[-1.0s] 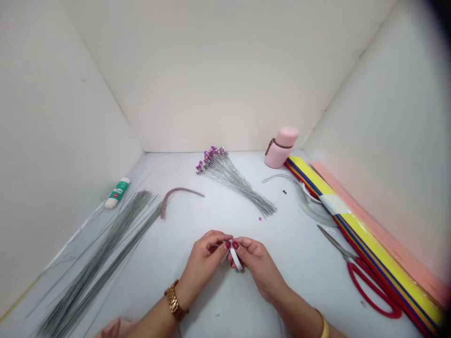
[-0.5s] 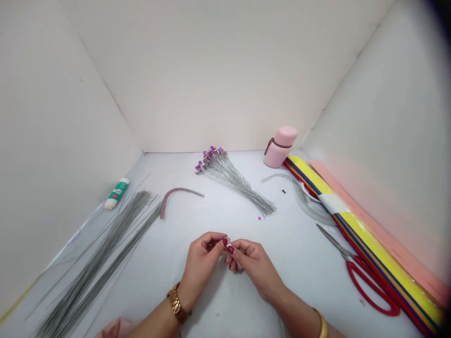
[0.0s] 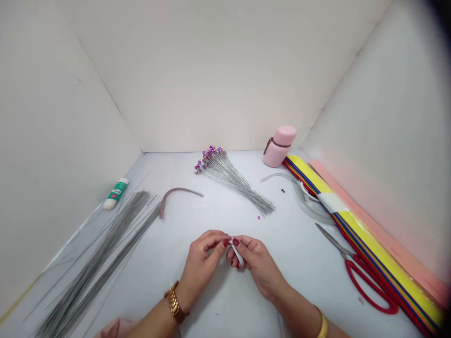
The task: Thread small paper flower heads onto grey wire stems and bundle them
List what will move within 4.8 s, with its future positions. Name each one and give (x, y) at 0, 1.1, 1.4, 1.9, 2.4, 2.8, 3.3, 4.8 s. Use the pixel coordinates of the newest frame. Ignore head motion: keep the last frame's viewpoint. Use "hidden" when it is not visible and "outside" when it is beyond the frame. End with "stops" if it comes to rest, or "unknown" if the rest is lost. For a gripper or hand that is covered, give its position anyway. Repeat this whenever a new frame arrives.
white paper strip: (237, 253) (229, 245) (230, 245) (235, 254) (233, 252) (238, 259) (240, 262) (231, 263)

